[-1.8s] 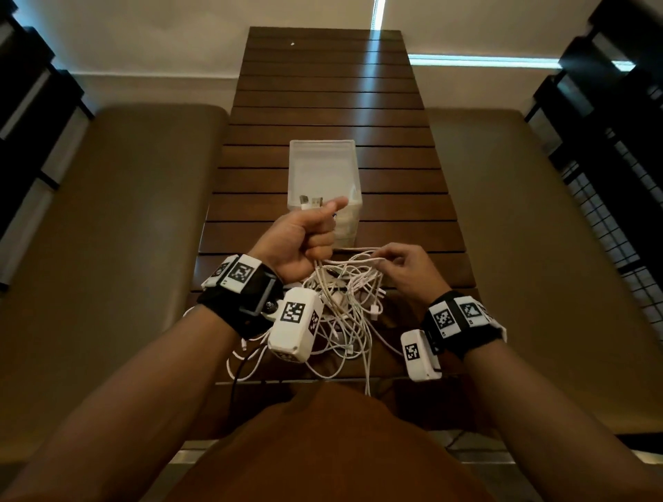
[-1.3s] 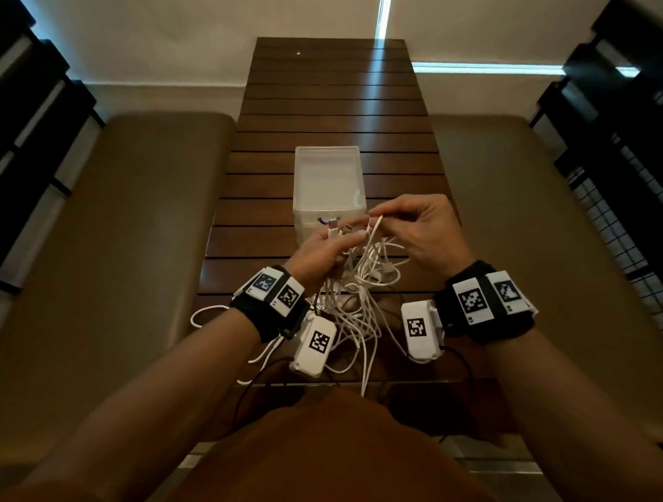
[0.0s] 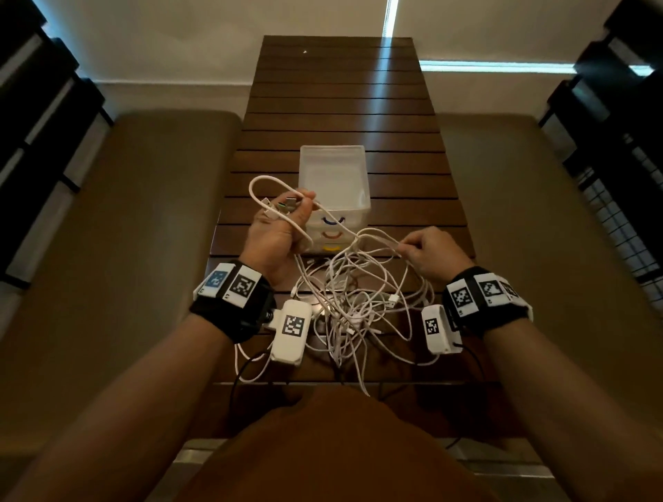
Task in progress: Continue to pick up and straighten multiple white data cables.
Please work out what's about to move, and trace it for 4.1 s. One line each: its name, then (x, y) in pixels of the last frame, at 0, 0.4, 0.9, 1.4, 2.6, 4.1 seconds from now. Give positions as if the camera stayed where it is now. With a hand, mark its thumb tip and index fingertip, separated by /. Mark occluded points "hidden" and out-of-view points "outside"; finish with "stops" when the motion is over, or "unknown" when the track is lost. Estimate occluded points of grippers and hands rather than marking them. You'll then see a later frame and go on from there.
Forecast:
bunch of white data cables: (316, 277) (331, 273) (340, 280) (324, 280) (332, 286) (565, 401)
white data cable: (316, 207) (290, 187) (361, 133) (393, 230) (429, 192) hidden
left hand: (309, 203)/(315, 198) (324, 191)/(328, 183) (355, 246)/(358, 248) (345, 215)/(347, 223) (346, 236)/(349, 246) outside
right hand: (396, 246)/(393, 248) (338, 231)/(337, 231) (374, 121)/(367, 119) (355, 250)/(352, 253) (366, 229)/(357, 198) (535, 428)/(542, 471)

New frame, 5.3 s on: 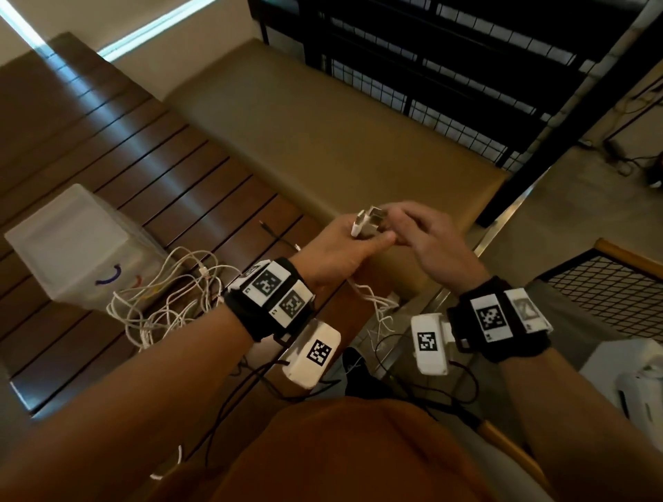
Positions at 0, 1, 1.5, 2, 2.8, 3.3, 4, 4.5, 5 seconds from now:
bunch of white data cables: (369, 290) (118, 330) (102, 393) (119, 393) (128, 385) (149, 351) (155, 355) (132, 333) (129, 336)
white data cable: hidden hidden hidden hidden hidden (143, 294) (152, 259) (133, 306) (111, 293)
left hand: (389, 236)/(392, 243) outside outside (11, 345)/(16, 388) (68, 332)/(68, 371) (124, 308)/(136, 320) (101, 318)/(99, 313) (95, 289)/(100, 282) (38, 281)/(65, 291)
right hand: (387, 212)/(372, 213) (137, 305)/(160, 339) (223, 329)/(226, 330) (187, 345)/(193, 339) (191, 349)/(192, 345) (137, 286)/(143, 301) (120, 238)/(98, 248) (92, 301)/(105, 307) (129, 298)/(134, 302)

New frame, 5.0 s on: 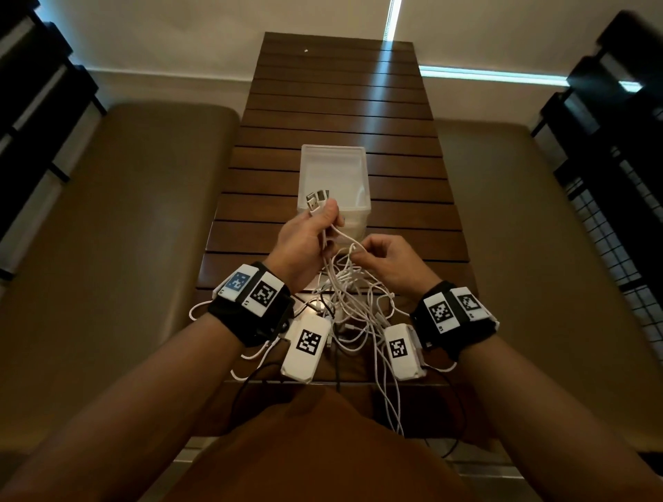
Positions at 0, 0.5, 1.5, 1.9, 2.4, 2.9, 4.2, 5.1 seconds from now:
bunch of white data cables: (342, 282) (338, 273) (340, 295) (331, 295) (333, 288) (342, 291) (305, 298) (322, 303)
white data cable: (352, 243) (352, 263) (371, 231) (353, 237) (295, 208) (305, 192) (349, 209) (423, 206)
left hand: (335, 202)/(342, 222) (333, 173)/(329, 198) (360, 241)/(350, 253) (341, 214)/(348, 218) (338, 192)/(346, 195) (363, 230)/(367, 243) (304, 208)/(320, 214) (336, 254)/(337, 268)
right hand: (349, 253)/(351, 258) (350, 273)/(352, 277) (368, 221)/(363, 209) (369, 245)/(362, 254) (350, 236)/(344, 229) (352, 193)/(345, 202) (397, 254)/(399, 254) (428, 189)/(440, 138)

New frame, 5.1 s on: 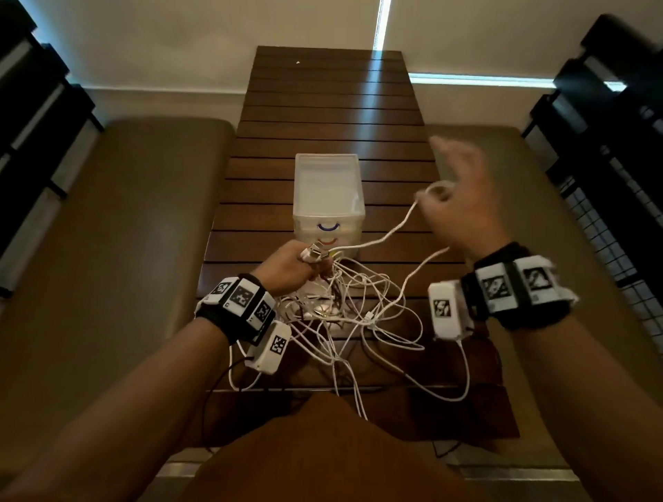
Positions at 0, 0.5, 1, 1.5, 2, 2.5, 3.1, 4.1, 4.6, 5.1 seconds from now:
bunch of white data cables: (319, 308) (325, 312) (332, 319) (344, 317) (460, 355) (559, 409) (542, 449) (554, 442) (498, 358) (495, 370)
white data cable: (414, 209) (379, 225) (415, 231) (431, 248) (534, 414) hidden hidden hidden hidden hidden
left hand: (331, 259)/(333, 273) (338, 270)/(340, 276) (348, 271)/(350, 274) (375, 268)/(369, 278) (557, 291)/(556, 324) outside outside outside (542, 282)/(527, 289) (542, 401)/(520, 374)
right hand: (418, 192)/(428, 143) (380, 204)/(374, 221) (422, 223)/(417, 209) (440, 246)/(430, 251) (558, 391)/(567, 384) (507, 421)/(521, 449) (532, 485)/(534, 455) outside/(634, 307) (532, 410)/(517, 436) (538, 347)/(536, 347)

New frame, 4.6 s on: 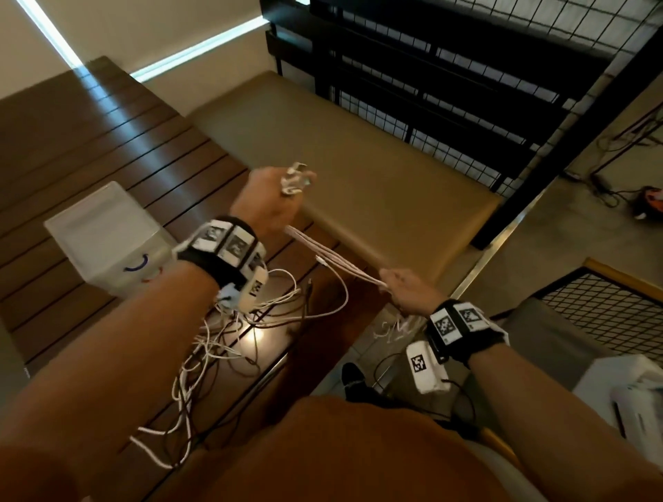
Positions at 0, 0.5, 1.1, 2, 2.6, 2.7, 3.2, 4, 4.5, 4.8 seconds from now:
bunch of white data cables: (331, 255) (329, 264) (319, 228) (289, 313) (203, 327) (193, 329) (200, 323) (187, 334) (192, 327) (193, 333)
white data cable: hidden hidden hidden hidden hidden hidden hidden (242, 299) (200, 257) (183, 246)
left hand: (307, 181)/(307, 193) (356, 260)/(339, 254) (305, 156)/(300, 190) (284, 258)/(290, 260) (181, 254)/(194, 254) (182, 259)/(193, 254) (174, 261)/(197, 273) (149, 278)/(175, 285) (200, 274)/(201, 273) (193, 292)/(194, 293)
right hand: (379, 267)/(382, 292) (343, 226)/(344, 227) (382, 300)/(395, 314) (242, 240)/(268, 239) (89, 242)/(112, 274) (85, 246)/(102, 279) (320, 264)/(328, 260) (248, 287)/(246, 296) (210, 267)/(211, 269) (176, 227)/(182, 244)

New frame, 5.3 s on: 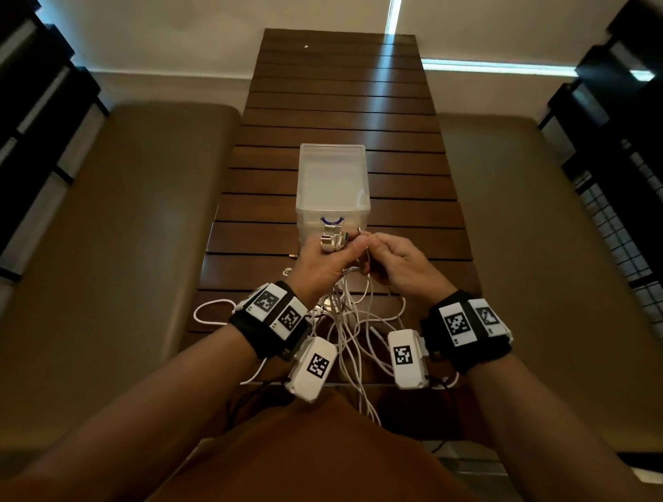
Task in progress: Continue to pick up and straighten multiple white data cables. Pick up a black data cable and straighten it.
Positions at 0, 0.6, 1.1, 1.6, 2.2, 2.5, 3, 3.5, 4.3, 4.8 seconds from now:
bunch of white data cables: (347, 295) (334, 262) (325, 278) (341, 289) (326, 298) (326, 297) (327, 298) (330, 297) (326, 304) (349, 293)
white data cable: (367, 264) (365, 250) (379, 226) (400, 174) (382, 195) (387, 240) (431, 177) (362, 246) (400, 209) (441, 220)
left hand: (361, 239)/(368, 243) (322, 151)/(343, 168) (335, 203)/(355, 204) (361, 225)/(366, 237) (351, 231)/(348, 255) (344, 229)/(343, 248) (346, 244)/(346, 262) (349, 241)/(350, 258) (344, 267)/(340, 277) (397, 224)/(397, 243)
right hand: (366, 237)/(352, 254) (369, 274)/(368, 284) (370, 220)/(358, 222) (385, 171)/(387, 152) (390, 182)/(384, 188) (410, 204)/(408, 171) (447, 169)/(435, 172) (363, 247)/(376, 266) (411, 202)/(401, 208) (419, 289)/(429, 267)

